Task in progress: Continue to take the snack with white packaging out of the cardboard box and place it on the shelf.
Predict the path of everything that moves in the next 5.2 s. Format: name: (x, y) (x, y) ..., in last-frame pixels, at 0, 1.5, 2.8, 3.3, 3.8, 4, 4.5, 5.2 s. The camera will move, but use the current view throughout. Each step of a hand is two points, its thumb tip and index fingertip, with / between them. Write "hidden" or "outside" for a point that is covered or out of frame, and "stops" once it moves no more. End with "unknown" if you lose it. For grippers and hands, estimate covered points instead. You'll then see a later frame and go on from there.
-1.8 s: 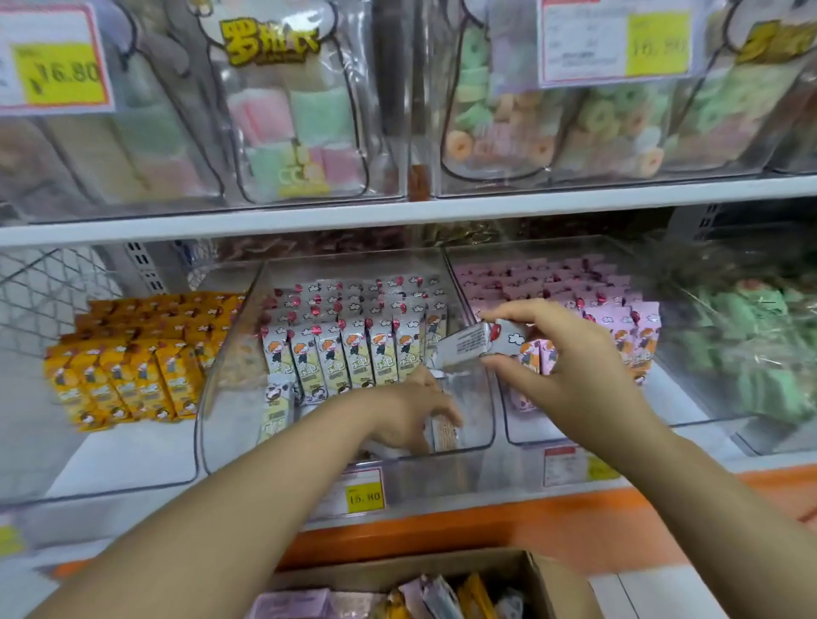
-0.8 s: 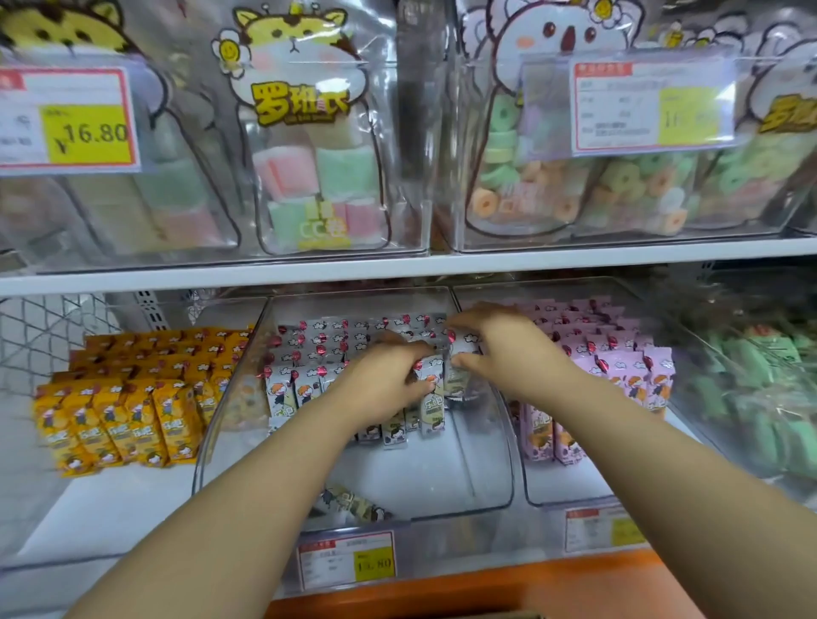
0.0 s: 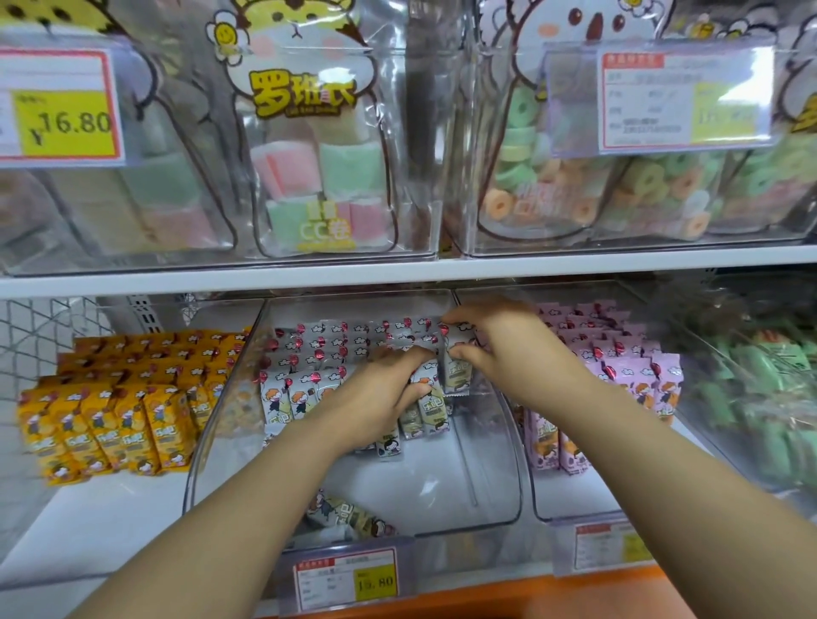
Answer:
white snack pack: (430, 396) (351, 424) hidden hidden hidden hidden hidden hidden
white snack pack: hidden hidden (192, 429) (150, 410) (128, 414) (178, 436) (242, 464) (251, 447)
white snack pack: hidden hidden (238, 515) (238, 515) (259, 449) (334, 399) (270, 429) (283, 445)
left hand: (431, 382)/(435, 350) (306, 419)/(319, 401) (191, 413)/(181, 391) (147, 403)/(108, 370) (136, 401)/(90, 373) (189, 424)/(162, 389) (240, 442)/(237, 395) (212, 432)/(214, 393)
right hand: (446, 342)/(435, 307) (370, 431)/(359, 411) (210, 471)/(213, 420) (258, 445)/(279, 454) (266, 450)/(277, 442) (344, 395)/(350, 364) (286, 450)/(282, 403) (259, 434)/(268, 390)

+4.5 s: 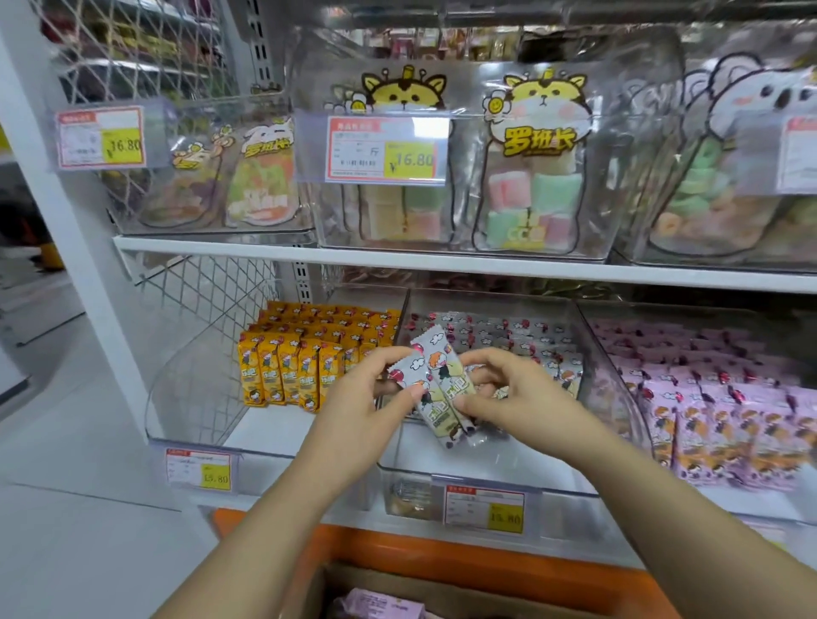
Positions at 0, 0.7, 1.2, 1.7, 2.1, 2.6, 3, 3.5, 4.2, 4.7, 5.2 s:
white snack pack: (449, 376) (440, 398) (431, 401) (450, 421) (439, 460) (465, 397) (463, 386) (493, 404) (527, 410) (471, 405) (466, 405)
white snack pack: (455, 458) (455, 458) (455, 458) (455, 458) (455, 458) (455, 458) (455, 458) (455, 458) (479, 414) (442, 406) (441, 403)
left hand: (424, 382)/(427, 348) (394, 375)/(401, 347) (385, 377)/(395, 362) (386, 377)/(396, 365) (388, 376)/(397, 364) (453, 370)/(450, 332) (452, 377)/(455, 342) (475, 379)/(483, 342) (484, 419)/(493, 378) (437, 373)/(455, 352) (439, 372)/(451, 347)
right hand: (450, 398)/(446, 364) (414, 388)/(421, 357) (421, 386)/(425, 344) (426, 427)/(424, 466) (437, 457)/(459, 471) (456, 371)/(449, 398) (453, 415)/(469, 376) (476, 391)/(476, 341) (509, 404)/(510, 363) (461, 393)/(468, 362) (457, 396)/(465, 350)

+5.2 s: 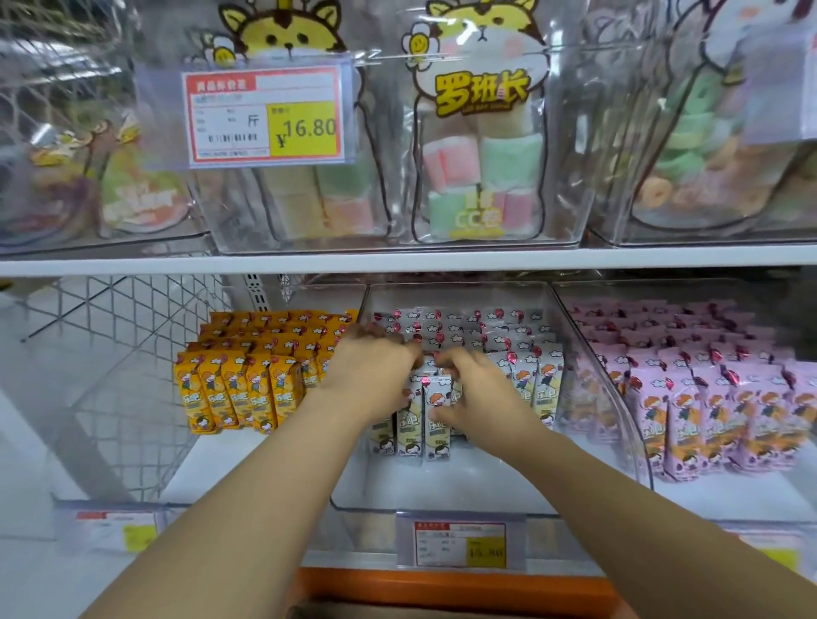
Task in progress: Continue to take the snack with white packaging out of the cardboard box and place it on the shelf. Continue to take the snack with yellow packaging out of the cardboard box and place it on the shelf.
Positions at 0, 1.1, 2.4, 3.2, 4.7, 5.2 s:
left hand: (405, 380)/(418, 350) outside outside outside outside outside
right hand: (427, 405)/(433, 352) outside outside outside outside outside

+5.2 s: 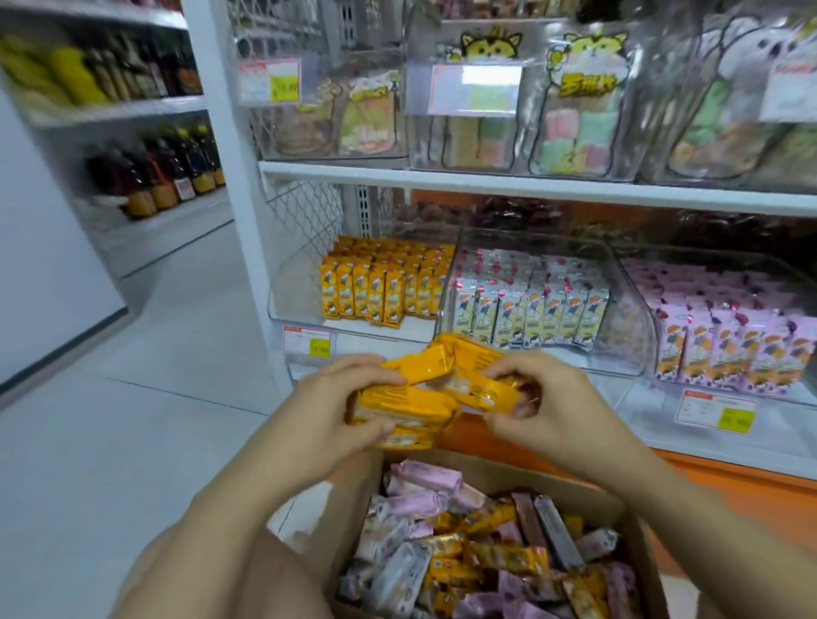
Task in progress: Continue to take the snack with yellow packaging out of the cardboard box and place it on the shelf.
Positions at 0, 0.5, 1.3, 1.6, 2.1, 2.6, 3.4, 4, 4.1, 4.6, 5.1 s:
yellow snack pack: (479, 380) (405, 293) (392, 304) (384, 285) (380, 272) (372, 267) (403, 257) (408, 269) (409, 269) (414, 262) (416, 284)
yellow snack pack: (406, 403) (349, 279) (355, 295) (336, 289) (326, 257) (325, 255) (328, 234) (340, 236) (347, 230) (358, 236) (386, 262)
left hand: (397, 422)/(414, 379) (346, 308)/(354, 281) (361, 334)/(372, 310) (357, 314)/(369, 299) (365, 290)/(372, 270) (359, 265)/(372, 271) (352, 248)/(354, 230) (366, 244)/(374, 239) (367, 247)/(379, 227) (382, 250)/(380, 232) (413, 273)/(417, 255)
right hand: (484, 416)/(482, 387) (405, 310)/(403, 288) (410, 297)/(401, 308) (400, 291)/(392, 271) (401, 288)/(391, 274) (404, 280)/(382, 248) (410, 258)/(424, 230) (412, 269)/(417, 233) (415, 269)/(420, 233) (421, 263)/(423, 229) (417, 270)/(418, 248)

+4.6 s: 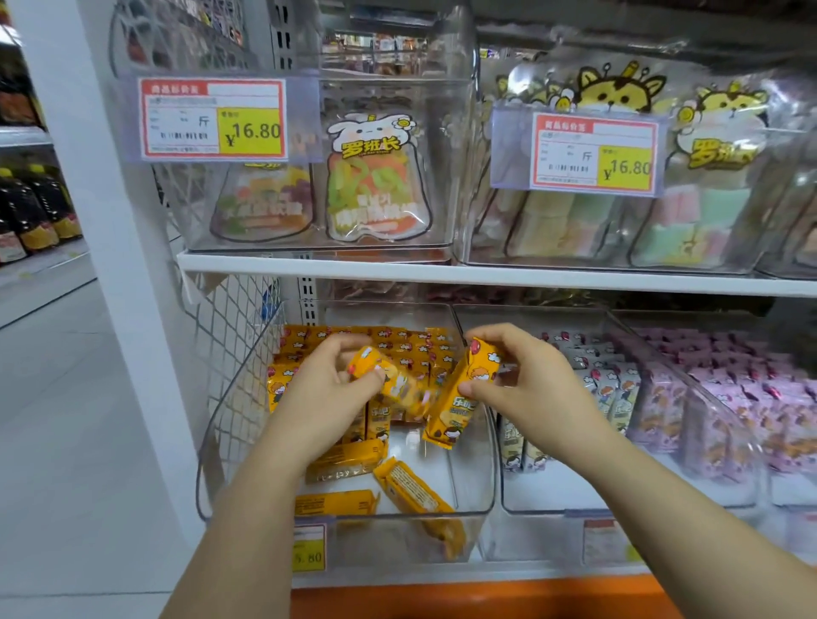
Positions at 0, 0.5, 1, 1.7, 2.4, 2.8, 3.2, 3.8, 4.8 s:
yellow snack pack: (460, 393) (423, 395) (420, 398) stops
yellow snack pack: (389, 380) (396, 382) (395, 389) (396, 404) stops
yellow snack pack: (347, 459) (347, 459) (347, 459) (350, 442) (409, 369) (442, 377) (459, 354) (443, 378) (445, 398)
left hand: (383, 364)/(375, 336) (411, 378)/(409, 350) (403, 377)/(405, 347) (331, 455)/(338, 431) (386, 373)/(374, 338) (443, 373)/(442, 330) (421, 372)/(427, 342) (422, 384)/(423, 358) (399, 472)/(410, 464)
right hand: (455, 385)/(457, 338) (420, 375)/(413, 343) (420, 370)/(413, 350) (418, 415)/(415, 401) (437, 382)/(441, 353) (440, 369)/(434, 316) (454, 341)/(448, 310) (440, 361)/(440, 339) (462, 385)/(444, 383)

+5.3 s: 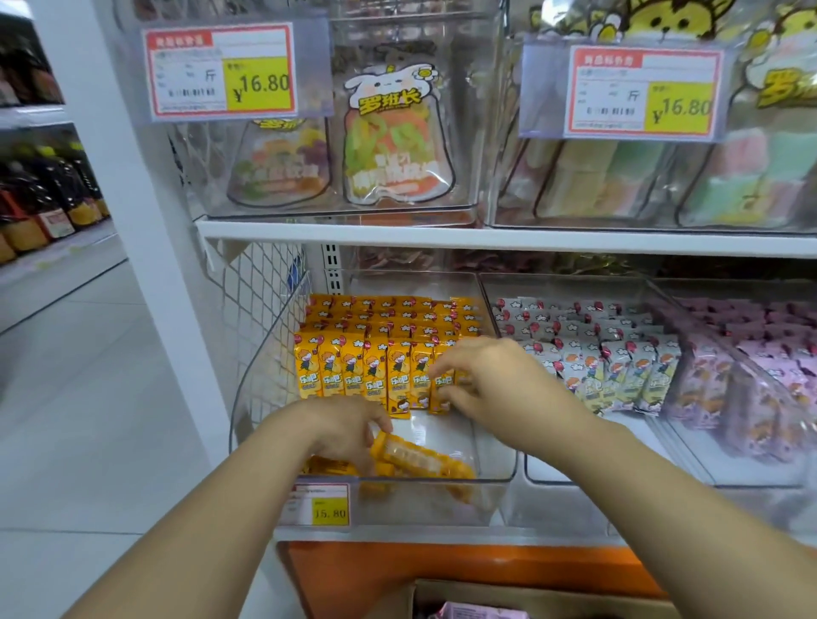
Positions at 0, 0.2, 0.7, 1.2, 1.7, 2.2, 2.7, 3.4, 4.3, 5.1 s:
yellow snack pack: (419, 458) (421, 459) (412, 414) (448, 366) (467, 344) (480, 355) (468, 382) (465, 390) stops
yellow snack pack: (345, 468) (349, 465) (366, 486) (380, 372) (382, 385) (390, 412) (441, 399) (441, 410) (441, 392) (431, 378)
left hand: (380, 472)/(394, 429) (377, 456)/(369, 434) (363, 474)/(371, 461) (401, 386)/(380, 353) (403, 382)/(382, 341) (401, 417)/(387, 368) (451, 385)/(447, 335) (465, 373)/(470, 336) (449, 370)/(457, 325) outside
right hand: (434, 382)/(420, 367) (405, 433)/(390, 414) (404, 408)/(384, 360) (447, 378)/(445, 336) (475, 370)/(476, 332) (473, 353)/(467, 318) (468, 348)/(462, 327) (482, 337)/(460, 337) (505, 351)/(489, 338) outside

